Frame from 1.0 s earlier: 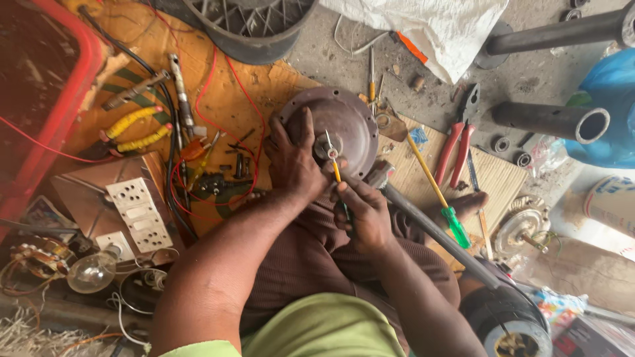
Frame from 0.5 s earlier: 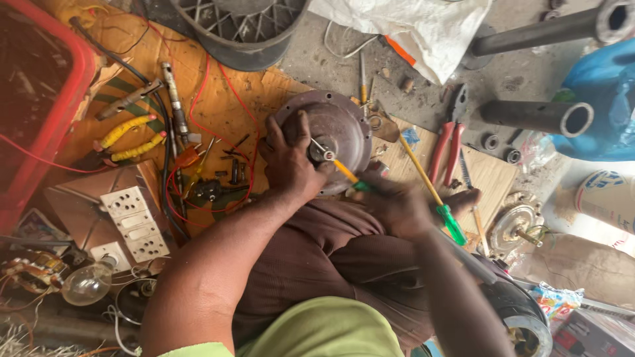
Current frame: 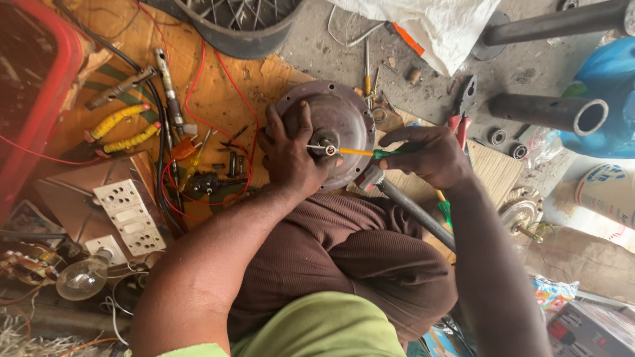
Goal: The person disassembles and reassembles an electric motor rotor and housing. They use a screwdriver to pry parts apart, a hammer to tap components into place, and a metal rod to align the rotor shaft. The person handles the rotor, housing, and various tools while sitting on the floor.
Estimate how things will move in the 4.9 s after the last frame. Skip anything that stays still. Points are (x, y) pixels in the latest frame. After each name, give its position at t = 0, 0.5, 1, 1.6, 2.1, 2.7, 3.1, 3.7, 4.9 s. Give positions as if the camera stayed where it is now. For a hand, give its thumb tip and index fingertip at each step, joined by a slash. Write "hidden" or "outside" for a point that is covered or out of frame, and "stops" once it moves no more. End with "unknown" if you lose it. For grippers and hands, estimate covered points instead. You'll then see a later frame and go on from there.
round brown motor housing with shaft: (323, 134) (322, 135) (317, 133) (321, 135) (324, 132) (319, 134) (317, 137) (315, 140) (356, 135)
short yellow screwdriver with green handle: (361, 153) (381, 174) (439, 152) (445, 152) (431, 143) stops
hammer with long dark handle: (423, 218) (423, 218) (423, 218) (423, 218) (423, 218) (428, 221) (452, 220) (431, 221) (392, 224)
left hand: (337, 164)/(305, 101) (336, 166)/(303, 102) (342, 159)/(335, 127) (339, 156)/(338, 141) (347, 164)/(338, 134) (341, 160)/(317, 91) (333, 176)/(319, 103) (337, 176)/(318, 102) (355, 141)/(326, 121)
right hand: (390, 161)/(387, 141) (412, 186)/(415, 179) (438, 156)/(440, 157) (436, 163)/(447, 162) (447, 158)/(453, 157) (386, 198)/(394, 177) (416, 152)/(415, 145) (398, 146)/(392, 146) (385, 178)/(373, 188)

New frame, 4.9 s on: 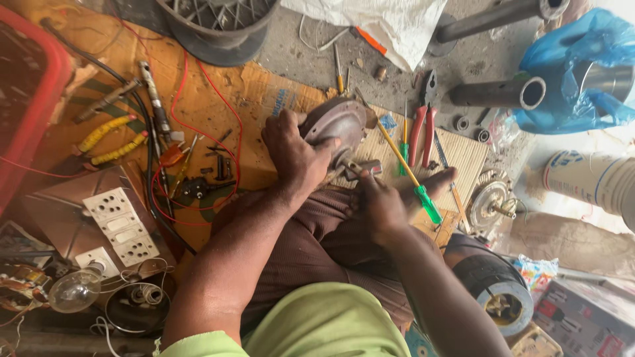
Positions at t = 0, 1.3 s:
round brown motor housing with shaft: (333, 132) (309, 140)
hammer with long dark handle: (375, 203) (395, 249)
left hand: (333, 138)/(305, 121) (314, 130)/(290, 112)
right hand: (366, 172)/(355, 183) (359, 189)/(360, 181)

